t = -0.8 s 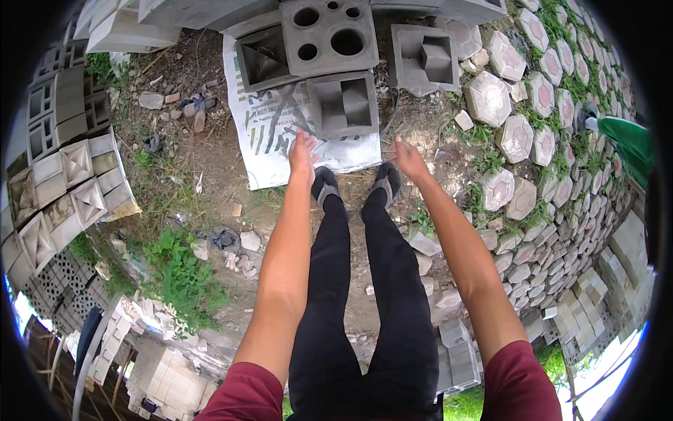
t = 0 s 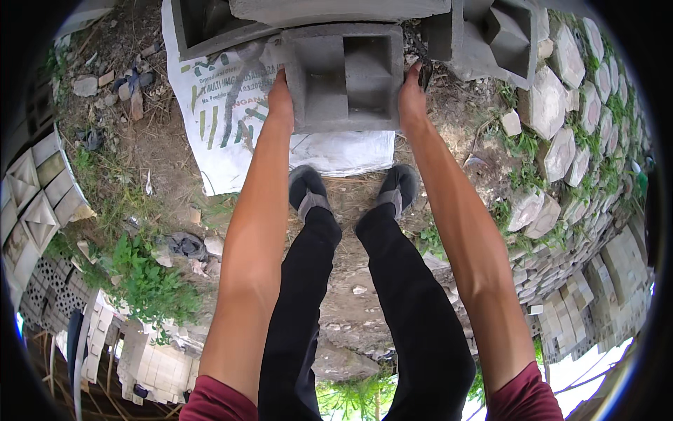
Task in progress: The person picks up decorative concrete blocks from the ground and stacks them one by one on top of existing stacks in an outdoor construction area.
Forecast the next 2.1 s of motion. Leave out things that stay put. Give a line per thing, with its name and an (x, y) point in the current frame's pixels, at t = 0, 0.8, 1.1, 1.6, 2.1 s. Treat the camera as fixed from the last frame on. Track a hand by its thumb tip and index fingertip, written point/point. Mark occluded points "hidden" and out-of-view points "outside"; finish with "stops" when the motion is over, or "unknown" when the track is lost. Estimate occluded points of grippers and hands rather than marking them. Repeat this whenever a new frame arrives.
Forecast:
square gray concrete block with pinwheel pattern: (343, 77) (376, 319) hidden hidden outside
left hand: (282, 68)/(298, 71) (233, 326)/(283, 260) unknown
right hand: (419, 61)/(402, 76) (520, 273)/(462, 251) unknown

